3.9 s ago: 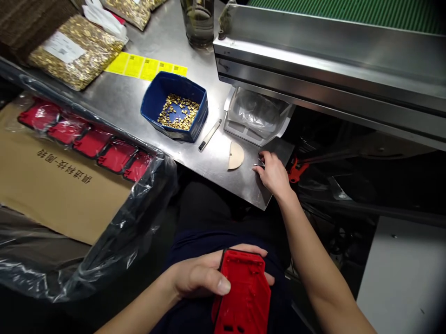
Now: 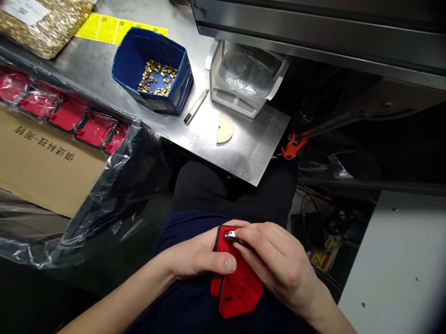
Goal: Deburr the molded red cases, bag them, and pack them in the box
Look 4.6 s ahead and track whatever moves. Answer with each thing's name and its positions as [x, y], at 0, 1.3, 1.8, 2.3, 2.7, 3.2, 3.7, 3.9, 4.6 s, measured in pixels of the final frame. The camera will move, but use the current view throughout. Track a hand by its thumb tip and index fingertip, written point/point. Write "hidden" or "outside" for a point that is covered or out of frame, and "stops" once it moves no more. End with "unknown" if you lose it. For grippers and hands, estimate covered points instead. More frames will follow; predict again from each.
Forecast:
red and black molded case: [237, 272] [233, 246] [232, 245] [231, 244] [235, 251] [222, 238] [232, 231] [230, 231] [236, 225]
small metal nail clipper: [236, 238] [237, 243] [238, 240] [234, 244] [261, 170] [243, 152] stops
left hand: [235, 268]/[255, 230] [243, 283]/[244, 217] [241, 281]/[244, 216] [245, 284]/[243, 217] [235, 271]/[239, 214] [234, 230]/[227, 210] [228, 200]/[235, 196] [224, 198]/[236, 201] [233, 230]/[241, 208]
right hand: [243, 248]/[233, 240] [233, 250]/[231, 250] [236, 247]/[234, 245] [231, 250]/[230, 256] [259, 173]/[261, 173] [250, 180]/[248, 180] [236, 256]/[231, 256] [234, 258]/[229, 257] [241, 233]/[234, 233]

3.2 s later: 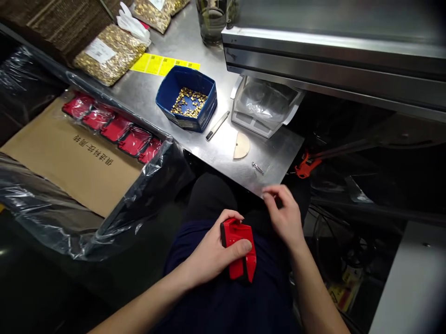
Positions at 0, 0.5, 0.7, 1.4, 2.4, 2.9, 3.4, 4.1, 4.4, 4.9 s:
red and black molded case: [239, 249] [247, 244] [246, 243] [252, 238] [246, 235] [246, 235] [244, 233] [244, 237] [244, 238] [247, 239]
left hand: [252, 243]/[243, 222] [245, 213]/[251, 209] [242, 211]/[252, 214] [250, 242]/[257, 222] [228, 204]/[232, 205] [246, 224]/[247, 227] [234, 217]/[240, 203] [242, 239]/[248, 214] [243, 240]/[248, 218] [253, 271]/[252, 220]
right hand: [266, 196]/[264, 195] [251, 269]/[246, 268] [249, 271]/[244, 269] [256, 247]/[249, 246] [246, 241]/[240, 241] [243, 241]/[238, 241] [242, 241]/[238, 243] [240, 244]/[238, 250] [242, 247]/[239, 253] [248, 246]/[242, 247]

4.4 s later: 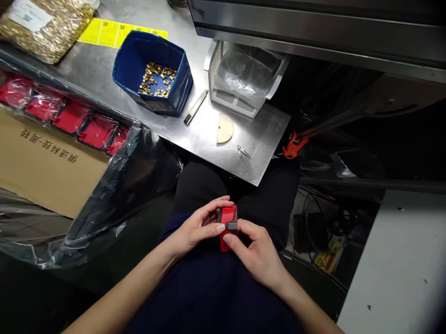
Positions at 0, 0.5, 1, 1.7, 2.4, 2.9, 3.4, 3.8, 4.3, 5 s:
red and black molded case: [228, 226] [233, 226] [233, 223] [229, 218] [222, 209] [212, 199] [213, 196] [237, 200] [202, 192] [174, 237]
beige half-round felt pad: [224, 128] [224, 128] [224, 128] [224, 128] [224, 128] [224, 128] [224, 128] [224, 128] [224, 128] [222, 158]
left hand: [226, 228]/[233, 205] [240, 258]/[237, 206] [239, 249]/[239, 210] [233, 219]/[231, 200] [220, 208]/[229, 193] [208, 181]/[216, 182] [202, 174]/[211, 172] [209, 185]/[220, 178] [165, 179]/[197, 165] [158, 203]/[190, 202]
right hand: [226, 236]/[224, 242] [232, 234]/[228, 235] [228, 236]/[231, 235] [233, 235]/[231, 229] [222, 212]/[221, 211] [217, 212]/[215, 218] [212, 223]/[214, 211] [252, 201]/[242, 195] [219, 210]/[212, 205] [217, 160]/[220, 159]

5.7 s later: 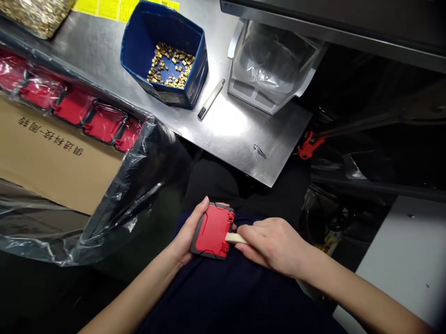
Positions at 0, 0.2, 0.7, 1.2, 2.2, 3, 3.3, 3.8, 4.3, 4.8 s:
red and black molded case: [213, 230] [214, 233] [213, 236] [214, 235] [211, 232] [210, 231] [210, 232] [203, 235] [197, 215] [208, 233]
beige half-round felt pad: [237, 238] [216, 238] [224, 240] [227, 237] [229, 237] [230, 233] [229, 235] [207, 207] [227, 134] [227, 134]
orange air blow gun: [310, 145] [310, 145] [310, 145] [310, 145] [310, 145] [310, 145] [310, 145] [310, 145] [317, 135] [295, 161]
left hand: [210, 197]/[228, 207] [212, 201]/[228, 212] [210, 202]/[226, 216] [212, 201]/[226, 217] [209, 199]/[223, 216] [209, 199]/[224, 212] [208, 200]/[224, 213] [203, 198]/[216, 217] [199, 198]/[203, 193] [200, 206]/[209, 193]
right hand: [237, 247]/[245, 246] [222, 248]/[231, 246] [225, 241]/[233, 242] [225, 238]/[233, 242] [224, 233]/[231, 239] [224, 233]/[232, 238] [222, 234]/[230, 239] [206, 205]/[216, 210] [313, 138]/[301, 134] [311, 162]/[300, 155]

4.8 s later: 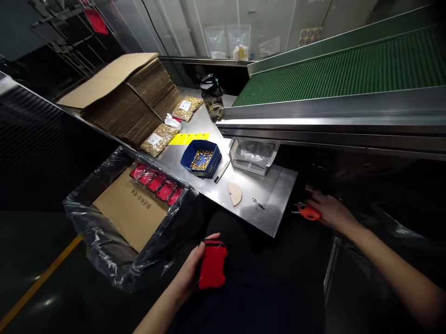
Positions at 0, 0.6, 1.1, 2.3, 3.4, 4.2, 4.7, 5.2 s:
red and black molded case: [213, 265] [209, 276] [218, 281] [222, 255] [271, 251] [262, 203] stops
orange air blow gun: [309, 212] [240, 290] [248, 257] [321, 207] [304, 192] stops
left hand: [207, 239]/[219, 235] [206, 258]/[217, 249] [208, 303]/[229, 258] [226, 242]/[225, 234] [265, 229]/[269, 228] [260, 154]/[258, 152] [256, 151]/[256, 152] [266, 152]/[262, 150]
right hand: [318, 212]/[306, 205] [247, 303]/[258, 299] [253, 275]/[270, 268] [324, 209]/[315, 201] [277, 248]/[267, 240] [276, 204]/[277, 216] [289, 249]/[291, 266] [283, 246]/[286, 258]

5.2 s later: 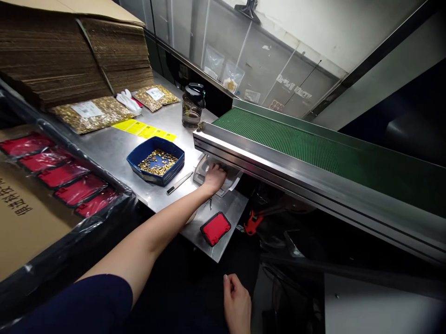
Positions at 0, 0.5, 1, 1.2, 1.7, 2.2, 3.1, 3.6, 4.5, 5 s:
small clear plastic bag: hidden hidden hidden [226, 194] [228, 201] [229, 200] [233, 205] [244, 246] [194, 264] [168, 274]
left hand: [230, 178]/[226, 175] [225, 185]/[225, 178] [225, 183]/[225, 178] [226, 179]/[224, 175] [228, 176]/[226, 176] [213, 169]/[213, 173] [233, 181]/[230, 180] [236, 174]/[234, 171] [181, 255]/[192, 250] [151, 264]/[151, 266]
right hand: [226, 277]/[225, 292] [237, 267]/[232, 277] [225, 185]/[229, 185] [226, 184]/[231, 182] [226, 182]/[231, 181] [236, 177]/[238, 180] [240, 216]/[234, 220] [244, 251]/[245, 246] [205, 283]/[204, 278] [188, 276]/[196, 257]

